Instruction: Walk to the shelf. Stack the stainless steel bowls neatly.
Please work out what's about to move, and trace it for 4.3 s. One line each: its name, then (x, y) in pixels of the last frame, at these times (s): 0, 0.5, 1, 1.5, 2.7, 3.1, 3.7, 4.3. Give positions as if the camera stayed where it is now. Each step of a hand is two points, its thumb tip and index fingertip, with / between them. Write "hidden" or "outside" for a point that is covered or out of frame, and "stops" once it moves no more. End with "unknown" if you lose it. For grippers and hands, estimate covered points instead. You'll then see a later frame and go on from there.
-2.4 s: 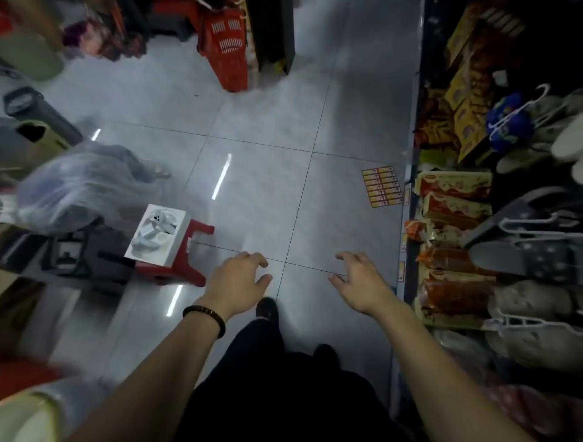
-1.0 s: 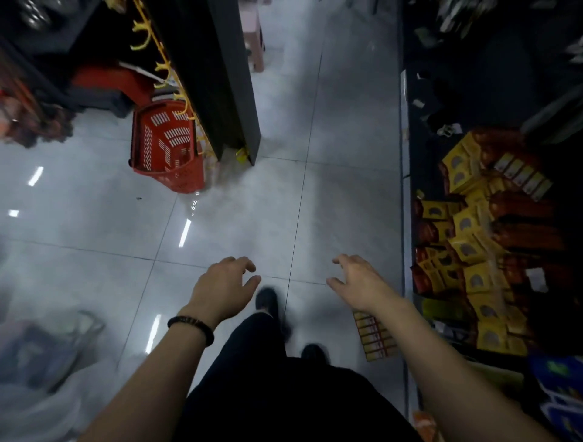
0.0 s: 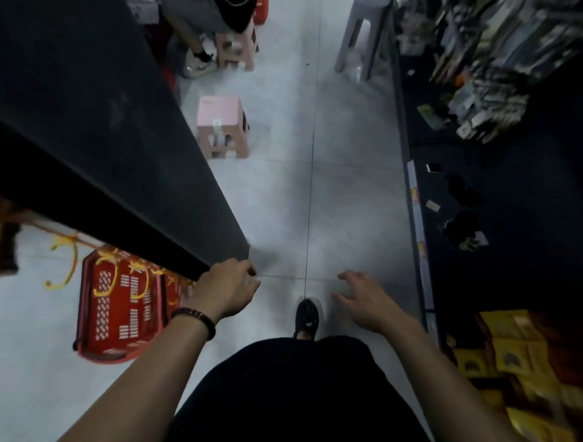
left hand: (260, 279)/(253, 274) (260, 128)/(254, 131) (219, 65)/(215, 73) (178, 37)/(175, 47) (49, 4)/(51, 14) outside/(11, 1) outside outside
right hand: (336, 294)/(342, 277) (303, 130)/(308, 126) (267, 58)/(270, 60) (218, 24)/(216, 28) outside/(91, 5) outside outside outside

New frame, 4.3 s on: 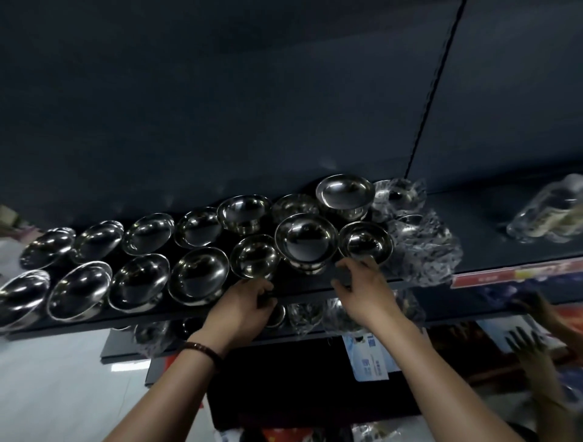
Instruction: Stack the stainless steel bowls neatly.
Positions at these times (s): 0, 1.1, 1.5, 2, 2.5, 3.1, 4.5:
stainless steel bowl: (306, 241) (288, 230) (275, 241) (268, 251) (255, 268) (253, 271) (255, 264)
stainless steel bowl: (345, 194) (345, 194) (345, 194) (344, 192) (261, 237) (255, 250) (258, 249)
left hand: (275, 300)/(272, 288) (271, 247)/(277, 254) (260, 251)/(267, 255) (251, 260)/(258, 266) (226, 258)/(241, 268) (229, 261)/(232, 265) (221, 260)/(233, 266)
right hand: (335, 279)/(337, 265) (309, 272)/(293, 261) (340, 221)/(345, 204) (353, 207)/(344, 201) (282, 263)/(262, 256) (252, 273)/(253, 266) (278, 239)/(261, 234)

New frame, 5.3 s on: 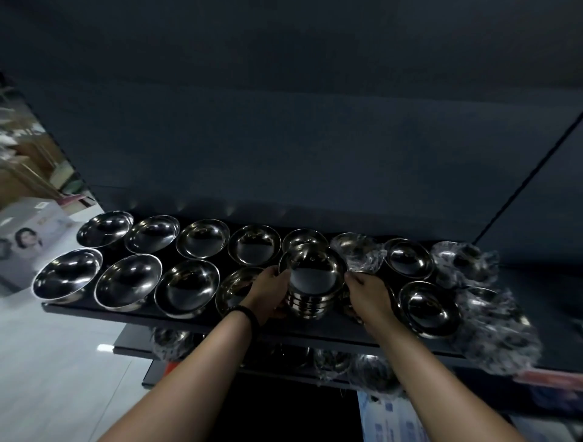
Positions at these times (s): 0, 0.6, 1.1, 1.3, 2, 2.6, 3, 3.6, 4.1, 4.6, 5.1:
stainless steel bowl: (312, 272) (302, 253) (241, 278) (237, 281) (237, 286) (240, 282) (242, 284) (226, 289) hidden hidden hidden
stainless steel bowl: (254, 245) (254, 245) (254, 245) (254, 245) (254, 245) (254, 242) (249, 246) (244, 247) (242, 278) (240, 279) (244, 252)
left hand: (294, 270)/(296, 279) (271, 252)/(281, 264) (205, 283)/(215, 296) (206, 285)/(213, 296) (217, 300)/(212, 288) (231, 319)/(232, 306) (230, 317)/(238, 305) (196, 260)/(207, 251) (214, 274)/(222, 257) (211, 288)/(217, 261) (197, 304)/(199, 292)
right hand: (347, 274)/(342, 290) (340, 258)/(335, 274) (276, 282)/(279, 297) (270, 286)/(271, 300) (278, 264)/(277, 261) (274, 267)/(267, 260) (268, 248)/(265, 247) (260, 282)/(252, 282) (245, 315)/(239, 309) (231, 317)/(246, 294) (237, 286)/(243, 279)

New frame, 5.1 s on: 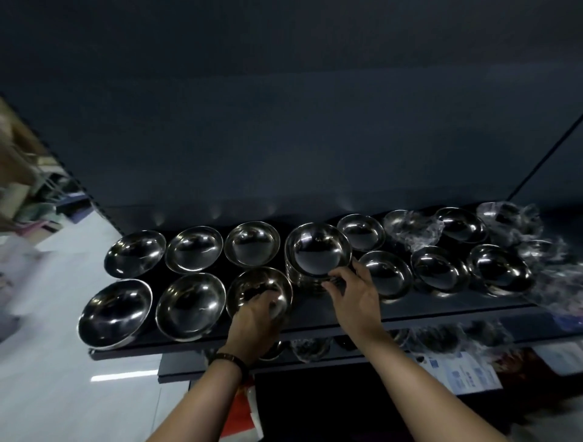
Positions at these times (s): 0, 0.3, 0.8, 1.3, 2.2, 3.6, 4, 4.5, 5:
stainless steel bowl: (260, 293) (260, 294) (252, 254) (314, 234) (317, 244) (304, 251) (305, 254) hidden hidden
stainless steel bowl: (252, 244) (252, 244) (252, 244) (252, 244) (252, 244) (240, 224) (283, 217) (293, 245) (260, 245)
left hand: (286, 314)/(280, 301) (282, 320)/(281, 317) (272, 282)/(272, 289) (327, 260)/(332, 256) (300, 259)/(304, 257) (245, 246)/(250, 241) (282, 248)/(295, 234) (289, 277)/(301, 269) (249, 283)/(252, 267)
right hand: (324, 286)/(329, 278) (324, 284)/(330, 276) (330, 278)/(349, 251) (352, 272)/(353, 261) (333, 257)/(340, 249) (316, 267)/(325, 256) (321, 263)/(322, 252) (324, 248)/(320, 252) (287, 255)/(285, 259)

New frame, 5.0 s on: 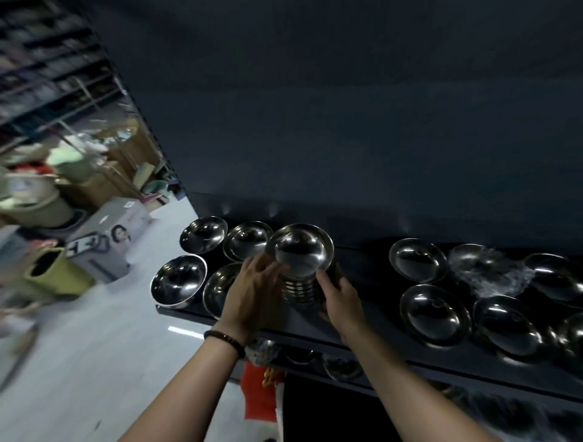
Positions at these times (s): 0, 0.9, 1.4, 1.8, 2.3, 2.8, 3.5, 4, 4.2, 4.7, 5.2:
stainless steel bowl: (300, 251) (280, 250) (282, 251) (288, 254) hidden hidden hidden hidden hidden hidden hidden
stainless steel bowl: (222, 290) (231, 286) (220, 276) (252, 219) (291, 246) (290, 246) (294, 246) (294, 246) (297, 252) (297, 252) hidden
stainless steel bowl: (247, 241) (247, 241) (247, 241) (247, 241) (247, 241) (247, 241) (247, 239) (245, 237) (240, 216) (274, 217) (292, 240)
left hand: (281, 284)/(286, 270) (245, 315)/(247, 313) (237, 291)/(237, 293) (262, 251)/(267, 248) (288, 276)/(296, 274) (261, 261)/(266, 254) (244, 258)/(249, 255) (242, 258)/(247, 255) (236, 241)/(239, 239) (262, 252)/(268, 249) (277, 273)/(282, 275)
right hand: (320, 266)/(322, 269) (291, 280)/(322, 247) (289, 281)/(323, 251) (288, 280)/(315, 259) (288, 281)/(315, 259) (286, 281)/(318, 240) (285, 282)/(304, 252) (286, 282)/(318, 242) (296, 282)/(313, 249) (300, 289)/(321, 250) (291, 300)/(308, 262)

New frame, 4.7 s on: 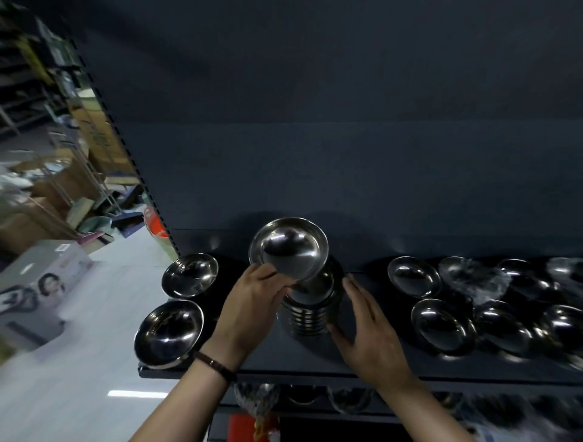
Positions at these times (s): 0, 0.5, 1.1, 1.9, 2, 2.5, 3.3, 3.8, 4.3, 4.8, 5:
stainless steel bowl: (289, 250) (310, 271) (308, 272) (308, 272) (308, 272) (308, 272) hidden hidden hidden hidden hidden
stainless steel bowl: (169, 334) (169, 334) (169, 334) (172, 329) (171, 329) (207, 273) (309, 267) stops
left hand: (287, 288)/(293, 284) (304, 308)/(310, 309) (215, 340)/(224, 327) (191, 348)/(198, 342) (191, 346)/(197, 344) (225, 303)/(236, 291) (316, 300)/(332, 290) (305, 293)/(314, 288) (208, 304)/(209, 285) (194, 300)/(203, 293) (197, 301)/(211, 287)
right hand: (330, 322)/(347, 279) (322, 335)/(333, 293) (306, 337)/(309, 297) (311, 330)/(310, 300) (311, 331)/(310, 300) (329, 322)/(322, 292) (343, 327)/(345, 282) (329, 328)/(331, 286) (317, 333)/(323, 285) stops

